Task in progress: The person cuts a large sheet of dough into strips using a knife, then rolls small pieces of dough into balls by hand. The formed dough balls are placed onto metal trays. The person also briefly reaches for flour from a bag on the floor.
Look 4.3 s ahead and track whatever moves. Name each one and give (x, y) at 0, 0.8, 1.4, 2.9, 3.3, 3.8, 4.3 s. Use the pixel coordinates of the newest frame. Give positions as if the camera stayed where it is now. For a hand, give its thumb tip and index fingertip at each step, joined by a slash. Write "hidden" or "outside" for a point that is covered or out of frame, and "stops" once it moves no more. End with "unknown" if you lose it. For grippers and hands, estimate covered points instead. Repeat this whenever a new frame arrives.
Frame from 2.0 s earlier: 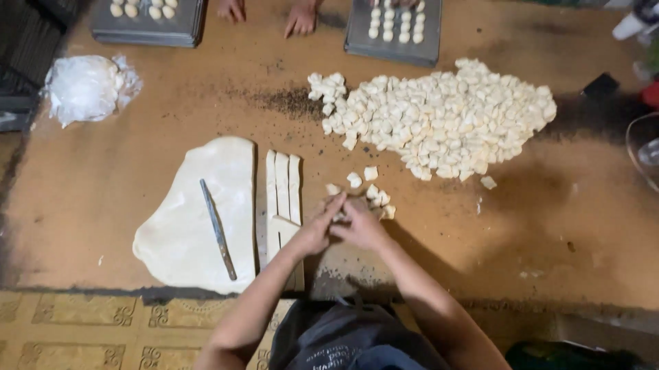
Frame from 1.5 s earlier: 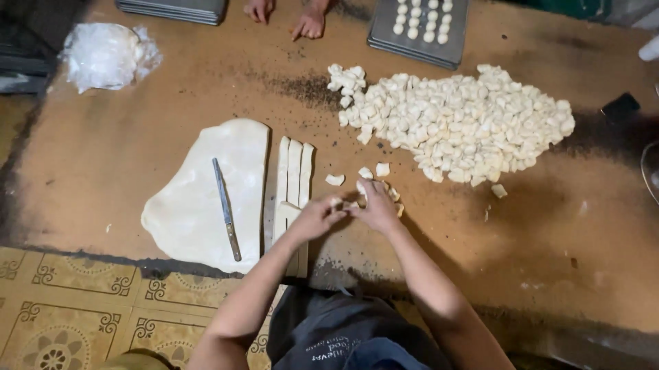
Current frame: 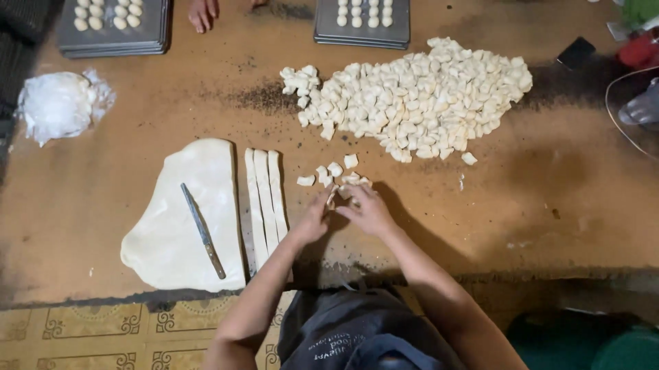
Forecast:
dough strip: (332, 198) (343, 207) (343, 206) (368, 229) hidden hidden hidden
handful of dough pieces: (338, 176) (338, 176) (338, 176) (338, 176) (340, 176) (301, 87) (301, 87)
left hand: (344, 229)/(349, 194) (338, 218)/(352, 193) (343, 216)/(354, 196) (374, 234)/(371, 233) (331, 183)/(332, 157) (281, 142)/(296, 146) (290, 225)/(265, 197)
right hand: (337, 221)/(345, 196) (332, 215)/(332, 206) (335, 214)/(335, 204) (357, 214)/(365, 199) (337, 189)/(336, 150) (279, 155)/(279, 149) (287, 205)/(287, 195)

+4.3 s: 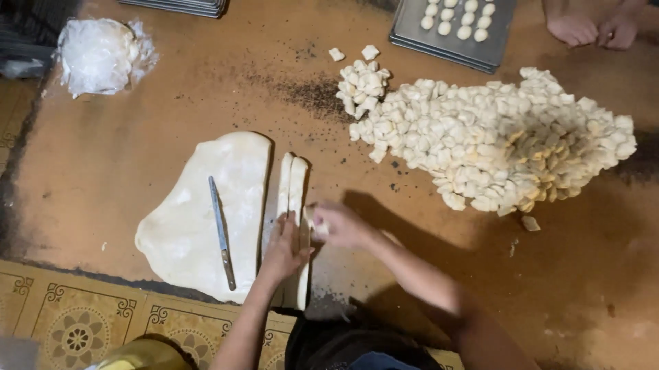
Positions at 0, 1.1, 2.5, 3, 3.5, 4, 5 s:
dough strip: (314, 221) (326, 265) (325, 262) (331, 257) (332, 261) (325, 257) (321, 259)
left hand: (316, 255)/(296, 216) (441, 329)/(429, 308) (435, 294)/(425, 296) (428, 278)/(429, 282) (425, 272)/(431, 257) (416, 281)/(447, 246) (411, 284)/(420, 272)
right hand: (319, 237)/(322, 226) (435, 313)/(440, 328) (432, 259)/(433, 264) (419, 259)/(427, 252) (424, 274)/(427, 266) (415, 276)/(419, 270) (413, 263)/(419, 241)

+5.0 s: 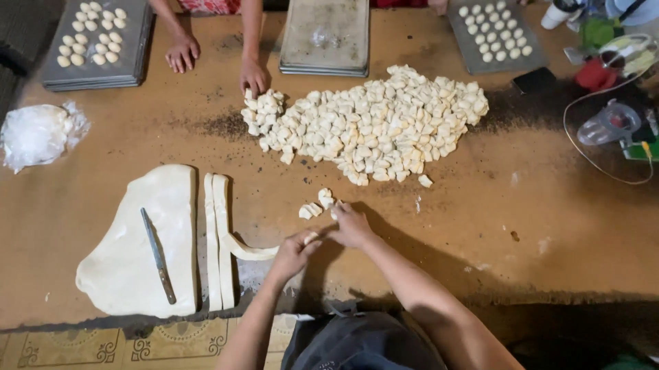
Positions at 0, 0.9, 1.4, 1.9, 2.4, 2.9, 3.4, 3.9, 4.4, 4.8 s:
dough strip: (250, 254) (241, 253) (252, 254) (238, 242) (226, 252) (314, 229) (303, 235) (300, 238) (309, 242) (313, 227)
left hand: (318, 245)/(324, 233) (301, 243)/(304, 245) (305, 233)/(311, 233) (281, 233)/(283, 207) (265, 245)/(264, 207) (315, 247)/(315, 252) (310, 234)/(314, 231) (293, 250)/(297, 206) (324, 247)/(326, 228) (314, 248)/(316, 250)
right hand: (323, 231)/(326, 212) (297, 220)/(308, 218) (297, 229)/(300, 219) (278, 234)/(279, 227) (262, 241)/(268, 231) (301, 235)/(307, 227) (303, 235)/(300, 229) (290, 245)/(293, 231) (316, 207)/(322, 207) (297, 235)/(305, 227)

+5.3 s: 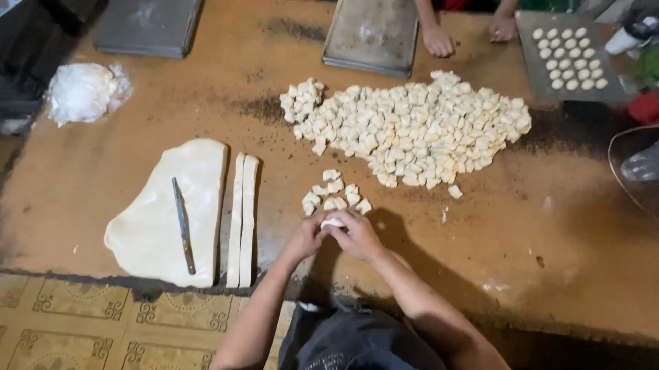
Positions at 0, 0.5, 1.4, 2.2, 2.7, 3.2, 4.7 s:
dough strip: (332, 223) (355, 235) hidden hidden hidden hidden hidden
dough strip: (247, 222) (247, 222) (247, 222) (263, 185) (409, 233) (311, 259) (311, 245)
handful of dough pieces: (335, 194) (335, 194) (336, 159) (318, 114) stops
left hand: (331, 232)/(338, 209) (347, 242)/(356, 205) (322, 171)/(324, 144) (260, 208)/(245, 161) (304, 259)/(303, 262) (395, 289)/(392, 250) (363, 251)/(370, 220)
right hand: (324, 231)/(325, 221) (342, 241)/(343, 224) (328, 170)/(341, 139) (262, 192)/(263, 184) (477, 205)/(494, 201) (387, 275)/(387, 261) (369, 255)/(369, 242)

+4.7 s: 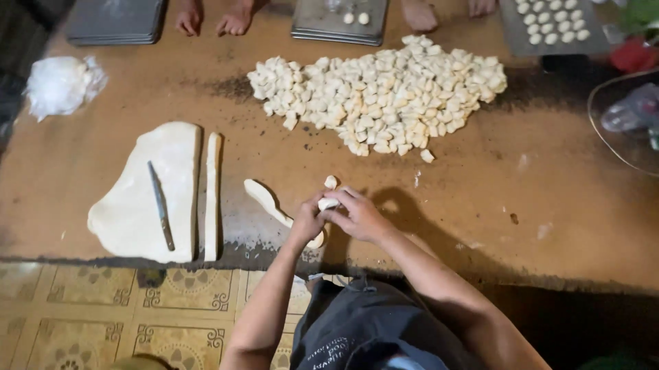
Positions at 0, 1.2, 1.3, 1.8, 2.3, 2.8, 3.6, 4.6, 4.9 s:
dough strip: (280, 214) (281, 211) (278, 216) (271, 209) (282, 215) (282, 218) (247, 198) (264, 199) (257, 187)
left hand: (328, 215)/(333, 185) (346, 228)/(345, 221) (333, 218)/(340, 193) (338, 221)/(340, 205) (356, 224)/(353, 227) (344, 221)/(344, 225) (300, 195)/(301, 172) (323, 206)/(324, 201) (303, 191)/(305, 168)
right hand: (326, 216)/(325, 203) (353, 227)/(349, 194) (334, 220)/(341, 205) (333, 208)/(342, 195) (343, 203)/(351, 188) (332, 192)/(342, 189) (293, 196)/(295, 182) (320, 185)/(326, 172) (298, 189)/(298, 182)

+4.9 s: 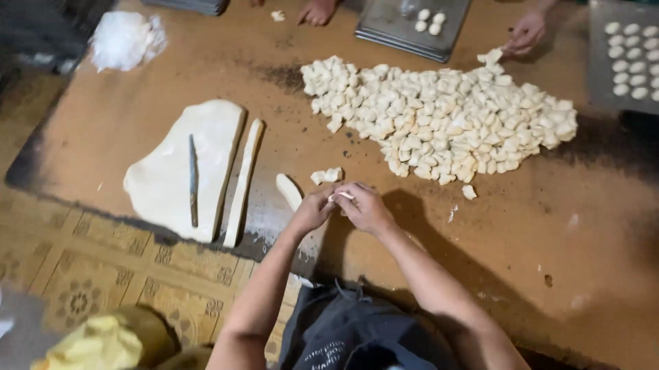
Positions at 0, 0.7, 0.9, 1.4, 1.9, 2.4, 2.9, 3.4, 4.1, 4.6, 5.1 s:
dough strip: (293, 197) (285, 196) (284, 194) (325, 201) (314, 185) (312, 191) (324, 181) (352, 213) (302, 213) (307, 218) (334, 199)
left hand: (336, 209)/(344, 187) (323, 202)/(327, 208) (324, 210)/(327, 203) (336, 205)/(340, 209) (321, 192)/(323, 179) (304, 200)/(313, 160) (324, 206)/(324, 183) (351, 231)/(354, 226) (311, 221)/(317, 210) (310, 217)/(312, 218) (329, 212)/(322, 217)
right hand: (332, 207)/(334, 200) (315, 193)/(323, 186) (327, 193)/(344, 178) (326, 185)/(339, 189) (314, 185)/(315, 179) (305, 193)/(303, 181) (329, 202)/(334, 174) (345, 203)/(355, 195) (318, 205)/(334, 188) (315, 191)/(329, 194) (322, 197)/(330, 195)

